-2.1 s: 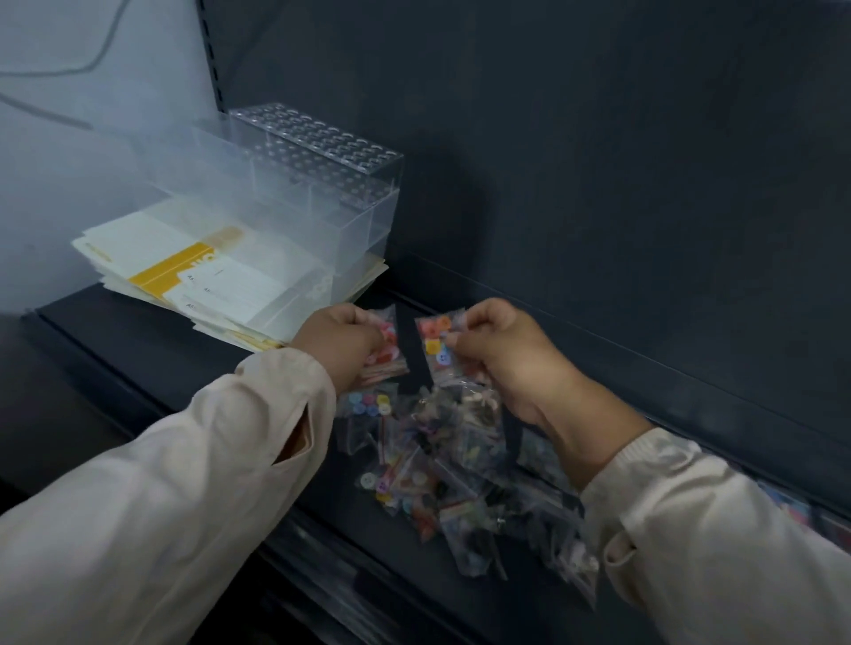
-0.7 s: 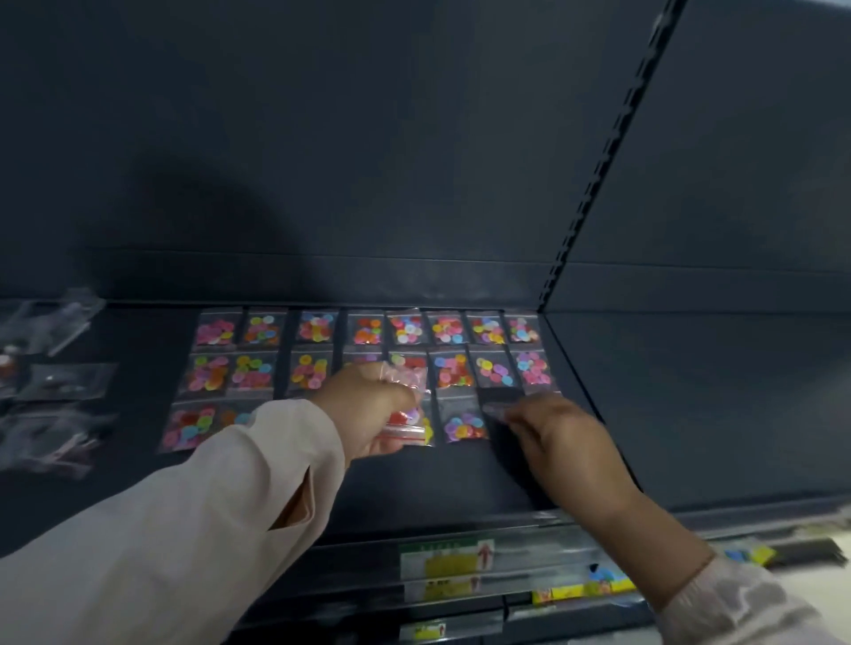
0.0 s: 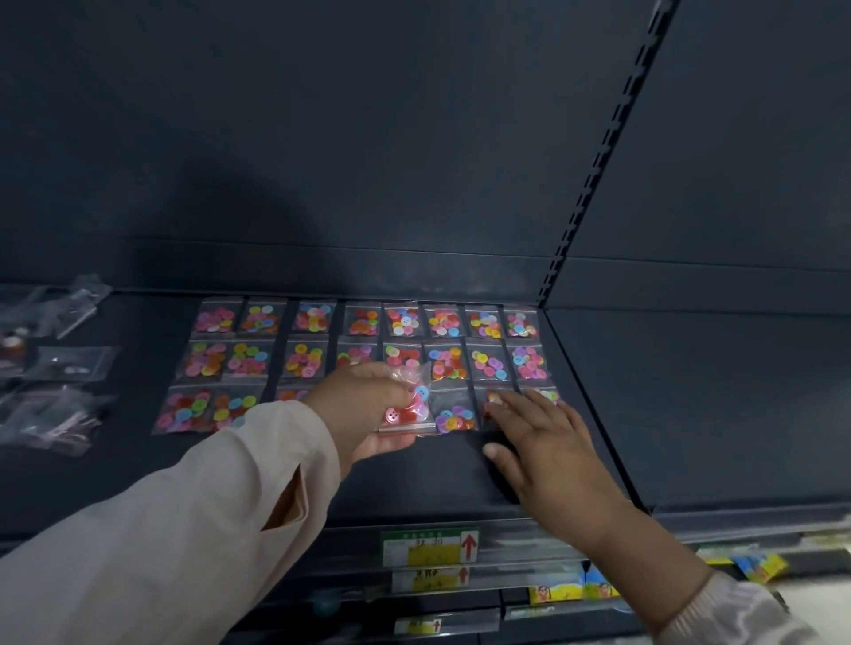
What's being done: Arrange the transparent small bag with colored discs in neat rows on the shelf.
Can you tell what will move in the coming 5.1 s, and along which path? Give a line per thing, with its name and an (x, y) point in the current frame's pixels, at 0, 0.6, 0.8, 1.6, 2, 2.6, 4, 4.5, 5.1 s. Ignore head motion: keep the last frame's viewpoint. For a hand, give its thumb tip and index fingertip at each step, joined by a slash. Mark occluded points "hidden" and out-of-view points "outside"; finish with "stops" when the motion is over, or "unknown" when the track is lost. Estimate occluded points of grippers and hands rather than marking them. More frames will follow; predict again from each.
small clear bag of red and pink discs: (407, 404) (299, 411) (233, 426) (101, 486) (120, 479) hidden hidden hidden hidden
left hand: (416, 398)/(413, 383) (288, 402)/(291, 396) (220, 450)/(220, 424) (97, 469)/(137, 452) (111, 480)/(166, 456) outside outside outside outside
right hand: (495, 444)/(484, 396) (316, 410)/(317, 401) (253, 402)/(249, 392) (160, 485)/(127, 480) (190, 501)/(145, 480) outside outside outside outside

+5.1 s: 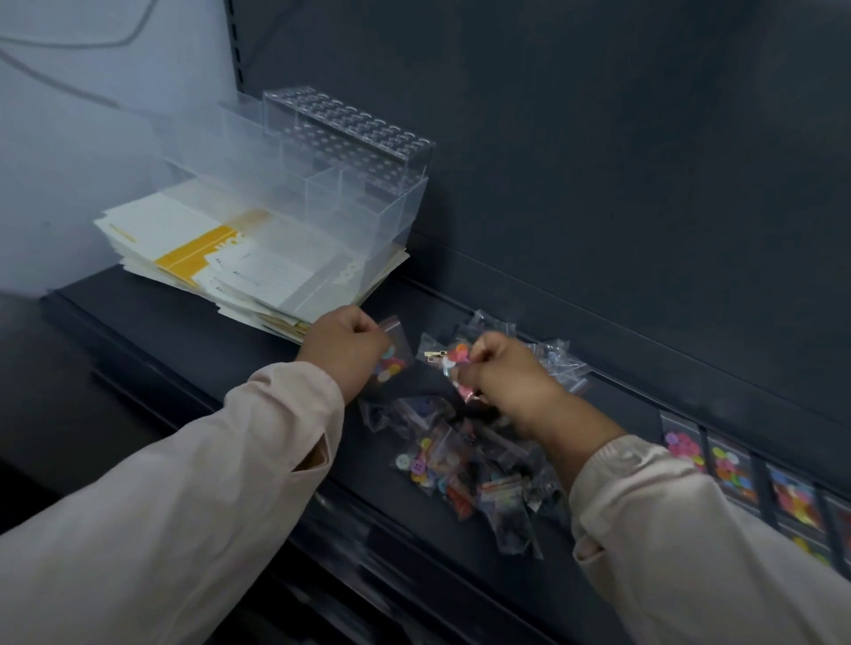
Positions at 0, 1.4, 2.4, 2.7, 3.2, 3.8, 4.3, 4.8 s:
small clear bag of mostly blue discs: (388, 355) outside outside outside outside hidden hidden hidden
small clear bag of pink and purple discs: (460, 368) outside outside outside stops
left hand: (384, 338)/(384, 342) outside outside outside outside (559, 558)/(539, 474) (440, 465)/(444, 402) (452, 452)/(439, 430)
right hand: (452, 371)/(471, 364) outside outside outside outside (583, 599)/(559, 533) (491, 485)/(492, 474) (485, 454)/(483, 445)

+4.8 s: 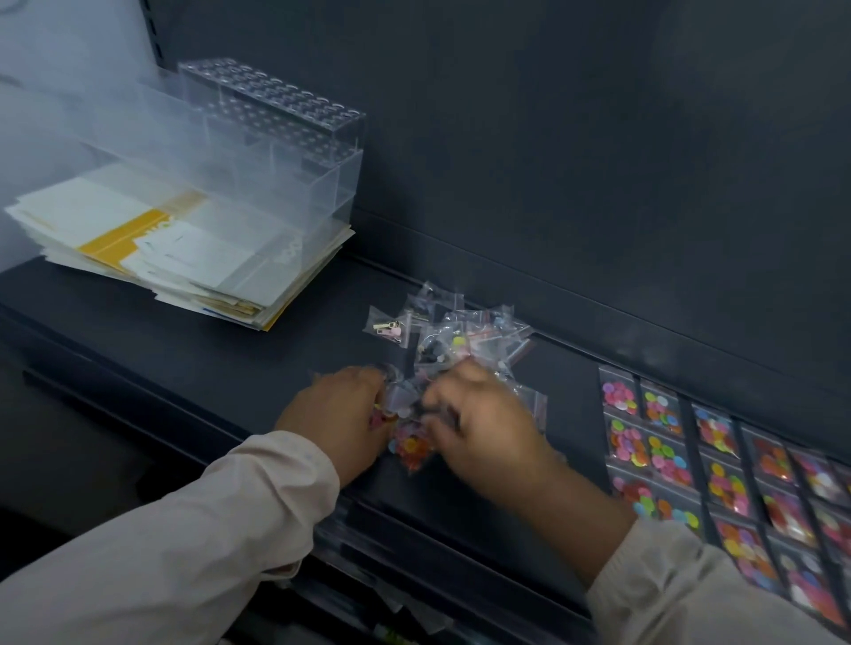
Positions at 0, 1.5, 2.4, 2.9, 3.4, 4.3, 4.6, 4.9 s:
small clear bag of orange and yellow discs: (412, 439) (497, 403) outside outside outside outside stops
small clear bag of pink, yellow and white discs: (383, 410) (463, 345) outside outside outside outside outside outside
left hand: (397, 413)/(385, 394) (453, 359)/(454, 354) outside outside (842, 627)/outside outside outside outside
right hand: (427, 412)/(425, 403) (492, 402)/(508, 405) outside outside outside outside outside outside

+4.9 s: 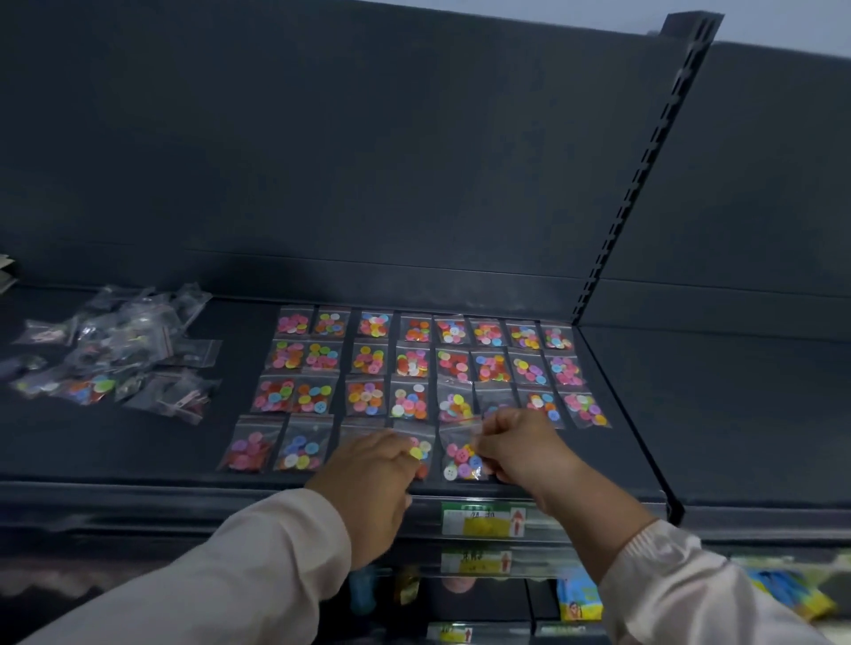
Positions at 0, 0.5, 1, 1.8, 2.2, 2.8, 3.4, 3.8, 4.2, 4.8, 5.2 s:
small clear bag of white, red and yellow discs: hidden hidden hidden hidden hidden hidden (118, 328) (109, 339) (93, 322) (84, 335) (191, 311)
small clear bag of green, blue and orange discs: (86, 390) (86, 390) (86, 390) (86, 390) (86, 390) (86, 390) (73, 392) (63, 394) (17, 352) (48, 345) (146, 352)
left hand: (417, 483)/(430, 448) (438, 511)/(439, 445) (393, 457)/(389, 394) (67, 390)/(65, 339) (68, 416)/(89, 368) (62, 386)/(70, 357) (38, 400)/(78, 376) (39, 378)/(65, 368) (10, 343)/outside (45, 348)/(32, 329) (156, 324)/(156, 321)
right hand: (474, 442)/(479, 445) (465, 449)/(480, 442) (423, 400)/(427, 392) (89, 381)/(103, 344) (103, 382)/(103, 345) (101, 344)/(118, 347) (138, 335)/(129, 305) (104, 343)/(92, 335) (86, 311)/(78, 303) (87, 332)/(72, 307) (189, 335)/(203, 313)

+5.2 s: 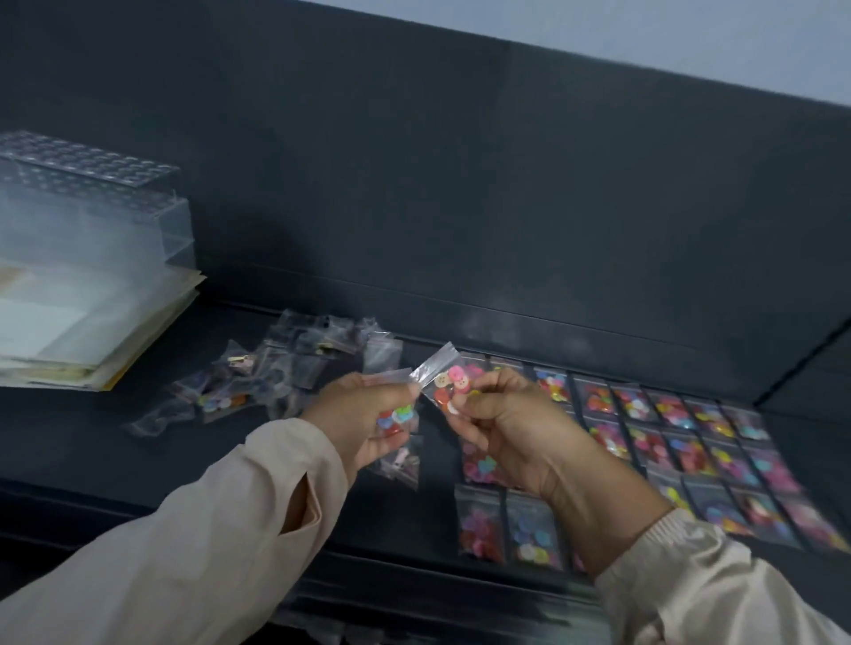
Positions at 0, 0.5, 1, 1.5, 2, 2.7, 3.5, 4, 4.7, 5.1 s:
small clear bag of white, red and yellow discs: (447, 378) (698, 503) (847, 547) (827, 552) (818, 548) (801, 569) (768, 592) (778, 601) stops
small clear bag of green, blue and orange discs: (395, 414) (584, 453) (669, 517) (672, 522) (665, 523) (661, 531) (668, 545) (729, 531) (763, 571) (738, 565)
left hand: (420, 390)/(412, 384) (670, 474)/(646, 447) (797, 566)/(773, 533) (806, 553)/(774, 528) (785, 548)/(763, 534) (785, 579)/(751, 542) (745, 568)/(763, 538) (848, 595)/(836, 554) outside/(826, 575) outside/(831, 583)
right hand: (446, 404)/(465, 383) (679, 486)/(684, 482) (816, 530)/outside (809, 550)/(838, 535) (799, 542)/(822, 540) (805, 540)/(817, 545) (776, 554)/(782, 554) (835, 561)/outside (850, 593)/outside (822, 583)/(843, 594)

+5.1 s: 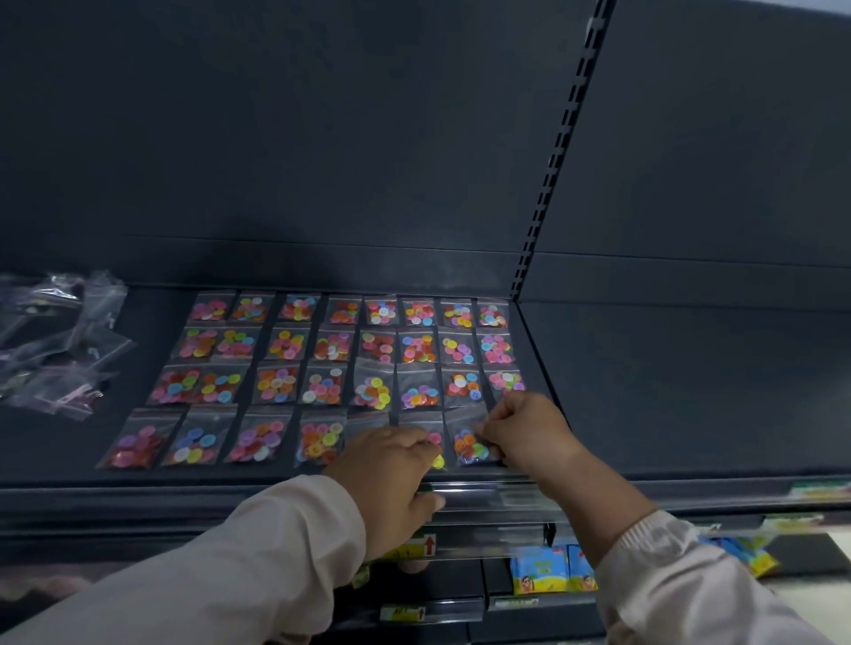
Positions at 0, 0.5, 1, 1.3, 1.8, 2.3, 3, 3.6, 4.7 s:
small clear bag of red, green and pink discs: hidden hidden outside outside outside outside outside (35, 328) (524, 424)
left hand: (453, 483)/(454, 423) (448, 483)/(450, 419) (325, 414)/(325, 349) (167, 385)/(160, 315) outside outside outside outside (479, 451)/(477, 405)
right hand: (478, 430)/(488, 433) (481, 429)/(501, 430) (360, 380)/(361, 331) (196, 376)/(211, 312) outside/(10, 332) outside outside outside/(2, 311) (523, 416)/(525, 419)

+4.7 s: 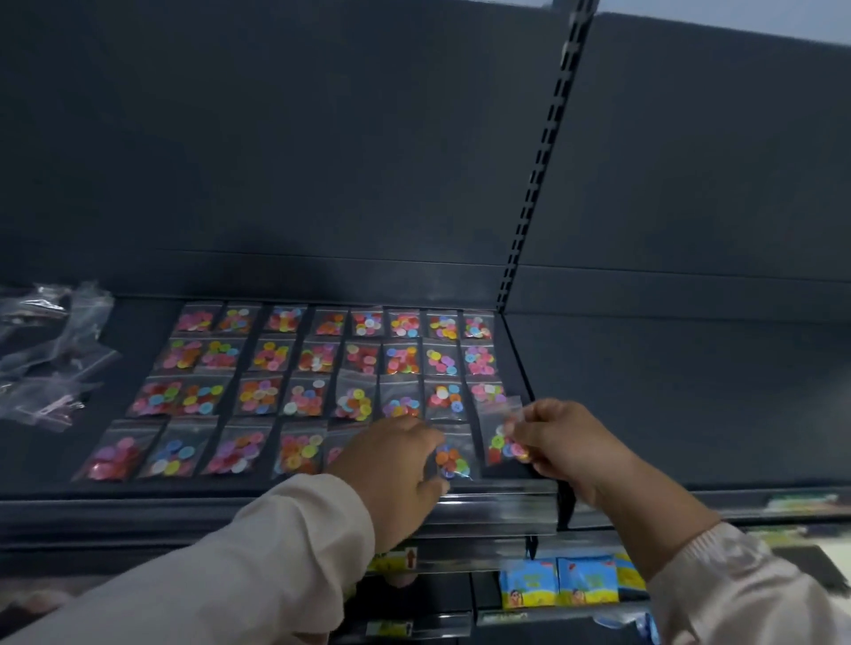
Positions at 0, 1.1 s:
small clear bag of red, green and pink discs: (504, 436) (496, 454)
left hand: (455, 464)/(455, 418) (482, 505)/(477, 424)
right hand: (502, 429)/(505, 432) (497, 431)/(485, 420)

